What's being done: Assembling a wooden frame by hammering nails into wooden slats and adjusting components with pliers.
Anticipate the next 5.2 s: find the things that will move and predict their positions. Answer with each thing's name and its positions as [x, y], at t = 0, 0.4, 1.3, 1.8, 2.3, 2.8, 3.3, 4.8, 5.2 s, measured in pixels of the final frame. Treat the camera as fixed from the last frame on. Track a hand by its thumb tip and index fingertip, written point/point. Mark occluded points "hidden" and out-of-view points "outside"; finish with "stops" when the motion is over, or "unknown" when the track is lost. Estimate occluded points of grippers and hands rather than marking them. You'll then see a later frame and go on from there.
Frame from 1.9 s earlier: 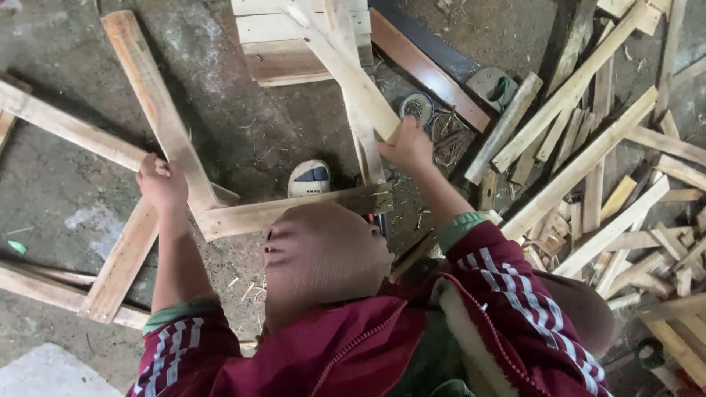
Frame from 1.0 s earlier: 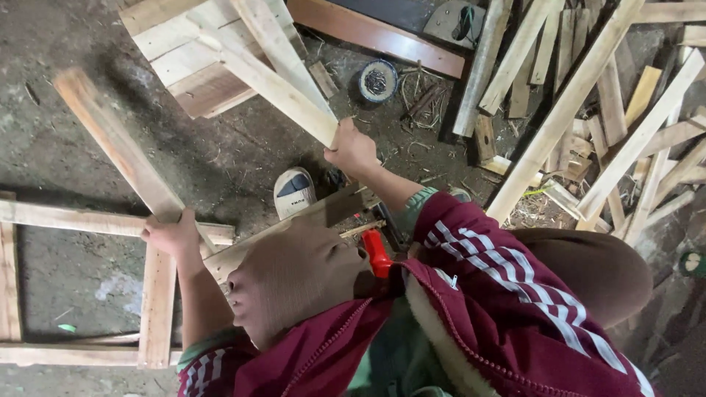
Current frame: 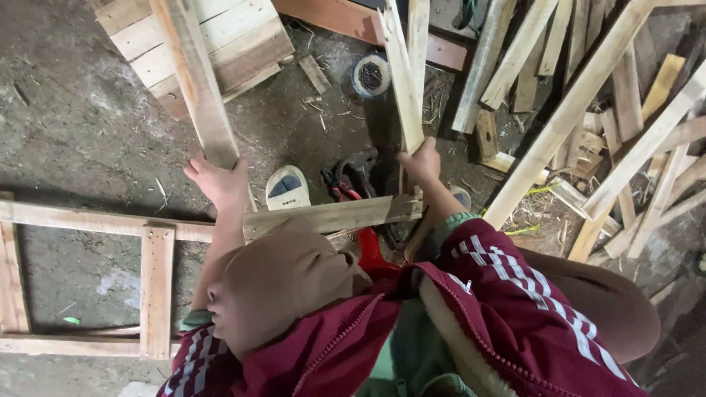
pale slat with split end: [400, 75] [397, 73] [351, 32] [310, 34] [288, 27] [295, 20] [294, 11] [296, 12] [291, 8]
left hand: [244, 165]/[208, 153] [248, 164]/[207, 154] [251, 166]/[205, 135] [250, 169]/[206, 135] [253, 169]/[209, 137] stops
right hand: [402, 154]/[422, 146] [397, 154]/[417, 144] [399, 80]/[411, 47] [367, 53]/[365, 17] [355, 44]/[354, 5] [361, 37]/outside [357, 34]/outside [361, 28]/outside [358, 23]/outside

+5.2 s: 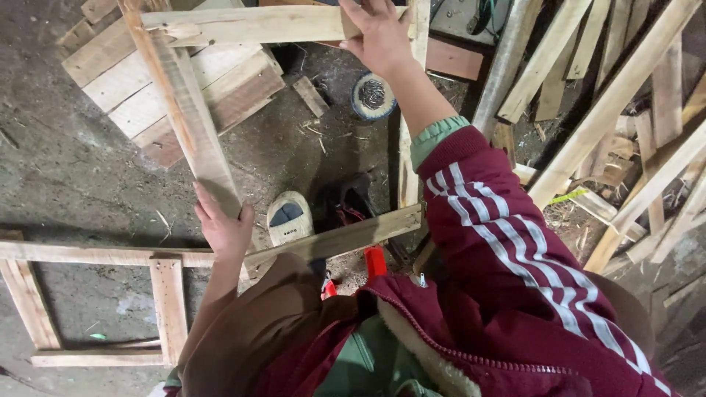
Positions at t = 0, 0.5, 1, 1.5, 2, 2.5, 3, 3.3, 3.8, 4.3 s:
U-shaped wooden frame: [334, 241] [338, 242] [356, 239] stops
pale slat with split end: [274, 24] [278, 24] [286, 2] stops
left hand: [245, 203]/[197, 184] [247, 201]/[200, 183] [241, 196]/[198, 182] [208, 208]/[167, 191] [136, 199]/[167, 207] [281, 280]/[266, 228] [291, 257]/[275, 208] [277, 247]/[260, 199] [253, 215]/[225, 179] [261, 207]/[234, 170]
right hand: [345, 41]/outside [348, 41]/outside [445, 54]/[465, 44] [592, 280]/[538, 255] [510, 224]/[514, 218] [506, 220]/[541, 217] [497, 254]/[526, 238] [540, 244]/[548, 237] unknown

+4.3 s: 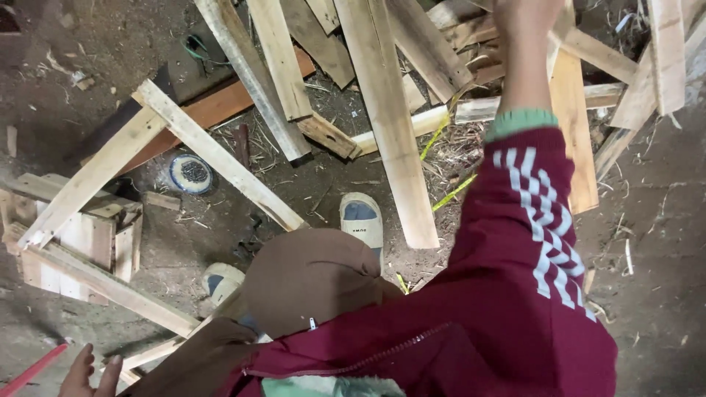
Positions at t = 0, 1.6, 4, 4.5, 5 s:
short slat with nail holes: hidden [195, 306] hidden [93, 384] [165, 309]
dark claw hammer: hidden hidden [250, 257] [176, 284] [314, 289]
left hand: [117, 368]/[88, 354] outside unknown
right hand: [491, 22]/[498, 2] [327, 215]/[333, 210] [263, 250]/[266, 239] [175, 257]/[168, 249] [382, 169]/[371, 174]

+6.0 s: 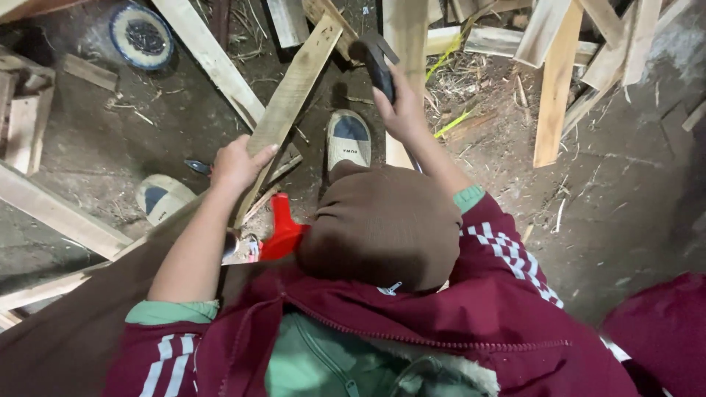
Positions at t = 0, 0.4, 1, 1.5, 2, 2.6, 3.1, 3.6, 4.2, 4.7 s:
short slat with nail holes: [285, 108] [285, 115] [286, 116] [285, 113] [287, 108] [287, 113] [305, 101] [322, 99] [324, 144] [322, 146]
dark claw hammer: [383, 83] [360, 63] [353, 56] [370, 48] [359, 56] [373, 55] [427, 93] hidden hidden hidden
left hand: [273, 149]/[252, 148] [275, 151]/[260, 156] [275, 155]/[258, 157] [274, 156]/[259, 158] [274, 153]/[258, 154] [274, 154]/[259, 158] [274, 160]/[258, 160] [265, 161]/[254, 152] [239, 186]/[250, 156] [246, 191]/[253, 159]
right hand: [378, 94]/[386, 65] [355, 72]/[360, 49] [353, 67]/[360, 43] [361, 62]/[368, 47] [356, 68]/[365, 46] [361, 66]/[373, 45] [410, 106]/[426, 88] [425, 87]/[437, 79] [416, 141]/[438, 149] [441, 161]/[474, 164]

